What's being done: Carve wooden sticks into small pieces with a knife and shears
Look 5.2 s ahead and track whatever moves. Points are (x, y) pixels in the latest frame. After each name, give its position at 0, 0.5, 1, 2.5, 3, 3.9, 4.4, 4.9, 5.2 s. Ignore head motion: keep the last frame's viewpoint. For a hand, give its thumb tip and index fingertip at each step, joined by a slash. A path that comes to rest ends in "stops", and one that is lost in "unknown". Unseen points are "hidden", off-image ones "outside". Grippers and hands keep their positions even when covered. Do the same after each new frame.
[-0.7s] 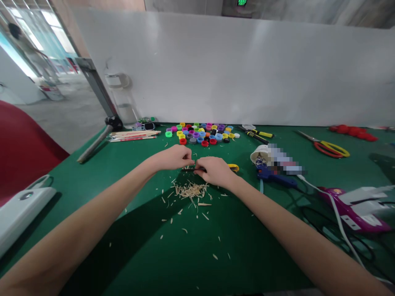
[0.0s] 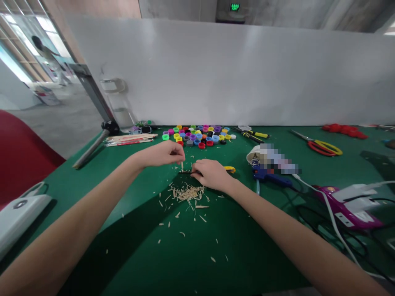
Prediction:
short wooden stick piece: (182, 165) (184, 173) stops
left hand: (185, 159)/(182, 163) (188, 170)/(185, 172) (190, 170)/(185, 172) (189, 170)/(185, 173) (188, 168)/(188, 173) (190, 168)/(189, 173) (189, 168)/(191, 174) (189, 167)/(184, 174) (188, 167)/(185, 173)
right hand: (193, 174)/(196, 174) (202, 178)/(200, 179) (199, 175)/(198, 177) (199, 175)/(199, 176) (199, 175)/(199, 176) (199, 174)/(199, 174) stops

